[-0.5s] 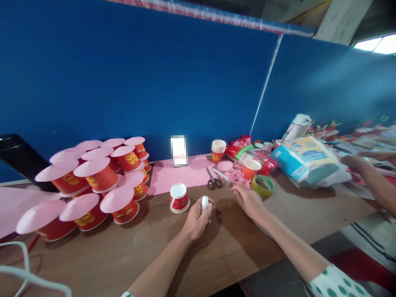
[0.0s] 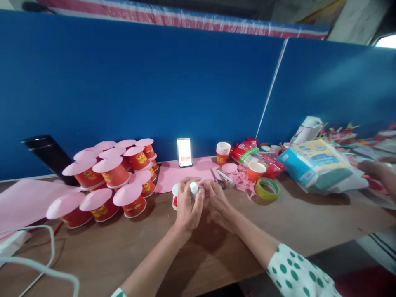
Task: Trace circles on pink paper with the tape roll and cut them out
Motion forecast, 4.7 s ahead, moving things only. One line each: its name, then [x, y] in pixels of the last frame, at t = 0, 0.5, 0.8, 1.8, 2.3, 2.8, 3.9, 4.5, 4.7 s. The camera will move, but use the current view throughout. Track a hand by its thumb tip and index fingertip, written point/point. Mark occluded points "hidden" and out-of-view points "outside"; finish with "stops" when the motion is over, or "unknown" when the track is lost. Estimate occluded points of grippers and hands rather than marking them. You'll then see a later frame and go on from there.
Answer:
white glue tube: [194, 190] [201, 189] [214, 180] [210, 178] [207, 180] [207, 180] [207, 182] [211, 185] [211, 184]
red paper cup: [176, 196] [176, 196] [176, 196] [186, 193] [190, 201] [187, 193] [191, 195] stops
left hand: [200, 189]/[202, 181] [208, 189]/[210, 179] [175, 190]/[170, 177] [177, 182]/[181, 182] [179, 191]/[186, 186] [184, 191]/[180, 181] [198, 203]/[189, 188] stops
right hand: [205, 181]/[200, 188] [208, 195]/[198, 201] [217, 183]/[209, 190] [213, 180]/[208, 187] [210, 183]/[207, 191] [210, 183]/[208, 184] [213, 181]/[214, 185] [217, 177]/[211, 180] [213, 182]/[209, 182]

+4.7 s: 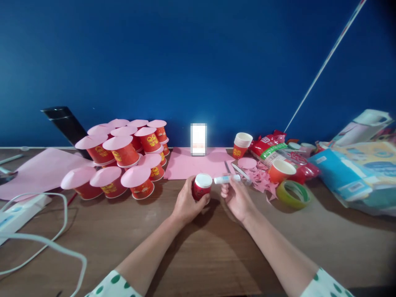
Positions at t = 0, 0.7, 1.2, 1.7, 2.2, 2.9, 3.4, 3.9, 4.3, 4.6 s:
white glue tube: [227, 179] [225, 186] [222, 187] [221, 189] [222, 191] [222, 193] [222, 193] [223, 193] [230, 187] [228, 183]
right hand: [230, 177]/[224, 176] [219, 189]/[219, 183] [217, 190]/[216, 184] [215, 192]/[214, 186] [215, 193]/[215, 188] [216, 194]/[215, 192] [216, 194]/[216, 192] [216, 194]/[216, 192] [225, 186]/[224, 182] [222, 185]/[222, 181]

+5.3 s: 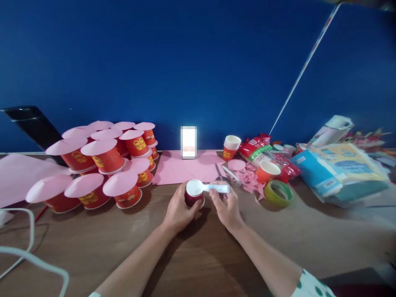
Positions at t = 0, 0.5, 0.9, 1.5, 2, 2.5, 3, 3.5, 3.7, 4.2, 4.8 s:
white glue tube: [218, 188] [216, 190] [217, 194] [217, 195] [217, 196] [232, 174] [231, 175] [229, 178] [226, 180] [224, 182] [224, 182]
right hand: [212, 190]/[211, 186] [210, 193]/[210, 188] [209, 195]/[210, 192] [210, 195]/[211, 194] [209, 194]/[211, 195] [228, 174]/[232, 168] [231, 177]/[231, 174] [228, 179]/[230, 178] [225, 180]/[228, 180] [215, 192]/[206, 190] [211, 195]/[199, 192]

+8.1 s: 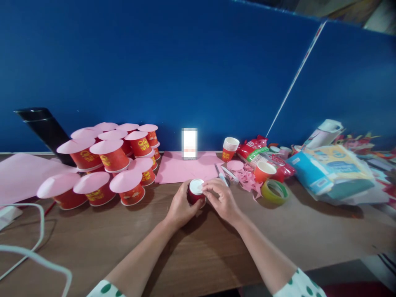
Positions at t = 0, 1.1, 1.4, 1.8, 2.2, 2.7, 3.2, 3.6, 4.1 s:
right hand: [206, 191]/[203, 192] [207, 191]/[202, 191] [208, 189]/[203, 189] [207, 191]/[202, 190] [206, 191]/[203, 191] [210, 187]/[205, 185] [221, 177]/[217, 186] [238, 163]/[239, 160] [237, 165]/[240, 159]

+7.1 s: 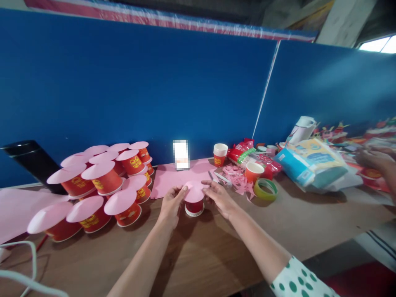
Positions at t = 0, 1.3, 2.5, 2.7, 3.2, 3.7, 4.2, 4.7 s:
left hand: [188, 187]/[185, 187] [189, 189]/[185, 186] [192, 192]/[186, 186] [191, 192]/[186, 186] [196, 197]/[187, 186] [195, 197]/[187, 186] [195, 197]/[187, 186] [187, 192]/[184, 186]
right hand: [202, 189]/[202, 183] [203, 194]/[201, 185] [199, 196]/[200, 183] [199, 196]/[200, 183] [200, 194]/[200, 183] [201, 193]/[201, 184] [200, 195]/[201, 184] [198, 197]/[200, 184]

